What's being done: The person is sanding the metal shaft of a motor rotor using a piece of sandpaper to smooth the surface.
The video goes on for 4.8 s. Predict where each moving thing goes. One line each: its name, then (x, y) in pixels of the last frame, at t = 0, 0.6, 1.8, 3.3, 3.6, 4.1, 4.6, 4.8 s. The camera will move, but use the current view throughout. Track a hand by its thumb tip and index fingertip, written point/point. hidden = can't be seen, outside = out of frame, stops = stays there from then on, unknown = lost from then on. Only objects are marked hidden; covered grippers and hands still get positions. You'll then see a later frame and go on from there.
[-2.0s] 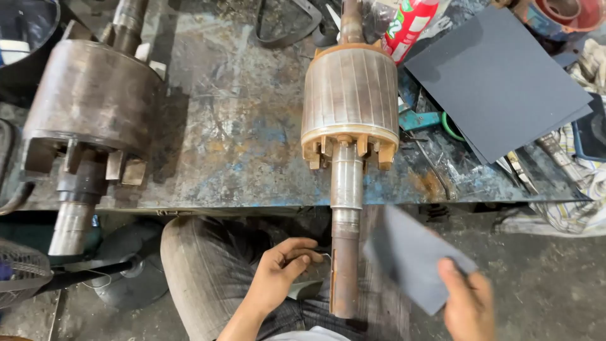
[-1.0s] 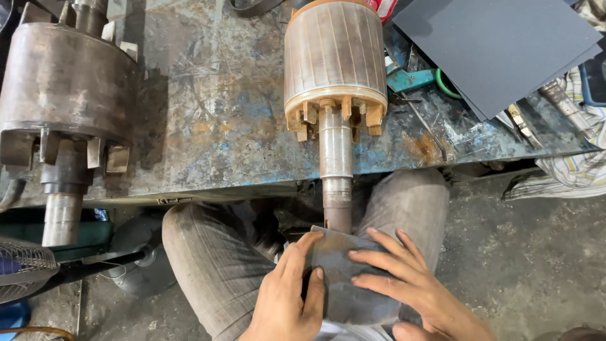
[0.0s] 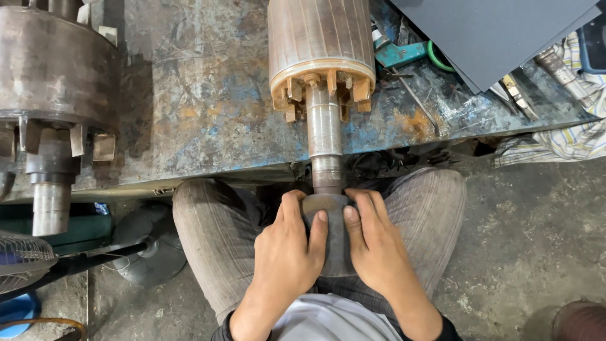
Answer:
small worn gray sandpaper piece: (330, 234) (330, 233) (324, 232) (330, 231) (331, 256) (333, 259) (331, 257) (330, 227)
left hand: (322, 215)/(305, 203) (311, 195)/(327, 222) (302, 199)/(302, 230) (310, 192)/(306, 220) (309, 214)/(301, 247) (310, 217)/(298, 250) (311, 213)/(299, 246) (309, 186)/(300, 219)
right hand: (349, 210)/(344, 197) (341, 189)/(335, 181) (344, 189)/(323, 209) (350, 192)/(330, 210) (354, 216)/(331, 231) (357, 221)/(339, 243) (353, 217)/(331, 235) (350, 189)/(330, 205)

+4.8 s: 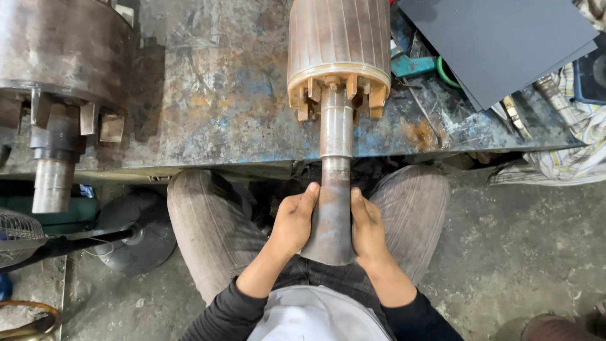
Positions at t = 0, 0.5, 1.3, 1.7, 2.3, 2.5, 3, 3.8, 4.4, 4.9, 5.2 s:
small worn gray sandpaper piece: (332, 225) (333, 232) (332, 227) (332, 229) (331, 244) (332, 243) (332, 229) (331, 248) (332, 242) (332, 251) (333, 227)
left hand: (315, 185)/(304, 216) (312, 190)/(301, 221) (315, 186)/(304, 219) (316, 191)/(303, 223) (311, 200)/(298, 230) (315, 199)/(302, 228) (316, 188)/(300, 218) (313, 200)/(301, 230) (311, 198)/(300, 229) (312, 206)/(309, 235) (314, 185)/(312, 219)
right hand: (354, 190)/(333, 204) (359, 197)/(346, 222) (356, 191)/(333, 203) (355, 198)/(331, 208) (360, 209)/(334, 219) (356, 206)/(335, 217) (355, 195)/(329, 200) (355, 209)/(332, 219) (360, 206)/(343, 227) (356, 213)/(329, 221) (354, 193)/(330, 197)

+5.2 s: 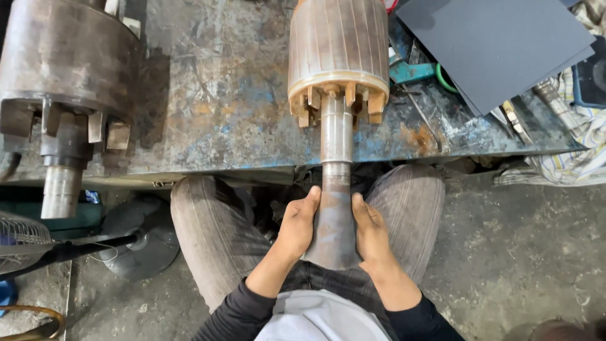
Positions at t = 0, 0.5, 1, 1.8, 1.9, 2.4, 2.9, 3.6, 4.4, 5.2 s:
small worn gray sandpaper piece: (334, 230) (335, 236) (335, 255) (326, 237) (331, 240) (335, 227) (339, 227) (339, 234) (339, 262) (339, 251)
left hand: (316, 189)/(314, 223) (314, 193)/(311, 225) (314, 210)/(307, 241) (300, 197)/(315, 220) (306, 198)/(320, 217) (310, 188)/(318, 187) (329, 178)/(326, 200) (331, 179)/(324, 209) (326, 207)/(325, 237) (334, 195)/(327, 222)
right hand: (355, 196)/(331, 201) (360, 202)/(338, 213) (359, 220)/(342, 239) (353, 199)/(352, 225) (360, 207)/(352, 230) (360, 190)/(346, 191) (325, 186)/(338, 175) (330, 191)/(326, 204) (327, 219)/(325, 229) (329, 210)/(329, 196)

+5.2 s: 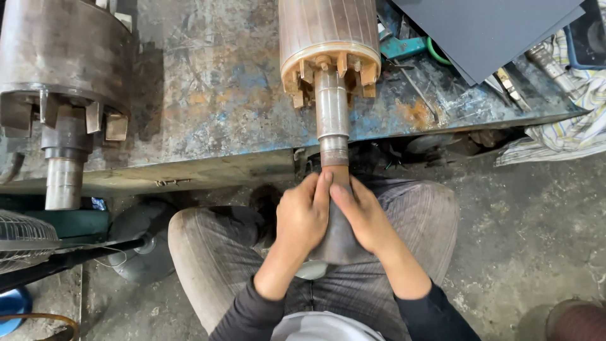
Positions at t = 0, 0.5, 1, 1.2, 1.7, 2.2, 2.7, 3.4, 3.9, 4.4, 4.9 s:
small worn gray sandpaper piece: (338, 230) (336, 233) (334, 235) (335, 207) (335, 216) (337, 231) (336, 230) (339, 243) (336, 214) (333, 203) (334, 224)
left hand: (330, 175)/(325, 204) (320, 179)/(322, 205) (314, 180)/(322, 212) (312, 158)/(321, 188) (310, 164)/(322, 198) (314, 175)/(323, 209) (313, 176)/(322, 207) (317, 189)/(328, 214) (314, 164)/(323, 196) (311, 156)/(324, 188) (315, 168)/(318, 199)
right hand: (325, 188)/(325, 177) (329, 191)/(319, 179) (322, 193)/(318, 184) (322, 168)/(321, 160) (319, 178)/(315, 182) (324, 190)/(317, 200) (317, 193)/(317, 204) (324, 203)/(323, 217) (322, 178)/(318, 190) (319, 167)/(311, 174) (329, 181)/(317, 185)

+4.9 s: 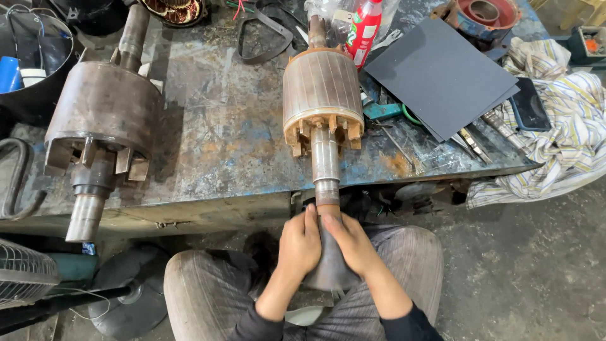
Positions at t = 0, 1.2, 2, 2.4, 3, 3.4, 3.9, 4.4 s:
small worn gray sandpaper piece: (329, 258) (329, 270) (328, 242) (330, 271) (329, 268) (335, 282) (396, 292) (398, 276)
left hand: (312, 206)/(315, 235) (310, 216)/(320, 245) (305, 195)/(316, 227) (310, 216)/(315, 247) (308, 212)/(314, 243) (309, 234)/(318, 265) (349, 259)/(351, 229) (350, 262)/(346, 221)
right hand: (325, 217)/(314, 222) (319, 227)/(322, 212) (313, 205)/(315, 197) (314, 229)/(309, 226) (312, 234)/(312, 221) (312, 254)/(314, 239) (403, 265)/(410, 270) (418, 264)/(422, 261)

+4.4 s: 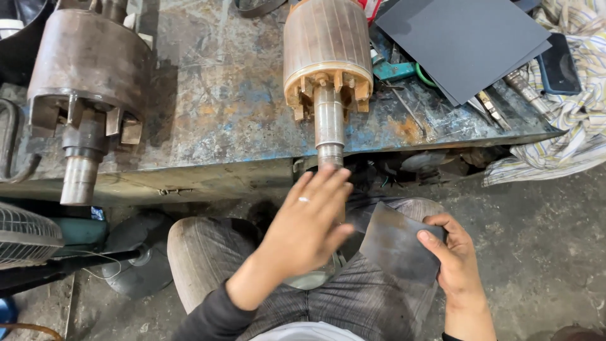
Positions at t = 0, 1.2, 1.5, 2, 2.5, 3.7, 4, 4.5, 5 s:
small worn gray sandpaper piece: (401, 244) (334, 205) (346, 201) (356, 190) (331, 203) (332, 210) (332, 211) (333, 210) (339, 208)
left hand: (354, 229)/(351, 187) (286, 190)/(294, 158) (313, 201)/(330, 175) (322, 181)/(323, 166) (270, 182)/(296, 161) (330, 188)/(318, 178) (331, 176)/(318, 186) (328, 171)/(313, 167) (332, 165)/(321, 156)
right hand: (423, 233)/(428, 230) (344, 242)/(342, 241) (375, 225)/(367, 215) (371, 194)/(380, 179) (361, 219)/(362, 223) (344, 209)/(355, 163) (342, 179)/(340, 200) (341, 162)/(318, 188) (343, 169)/(330, 173)

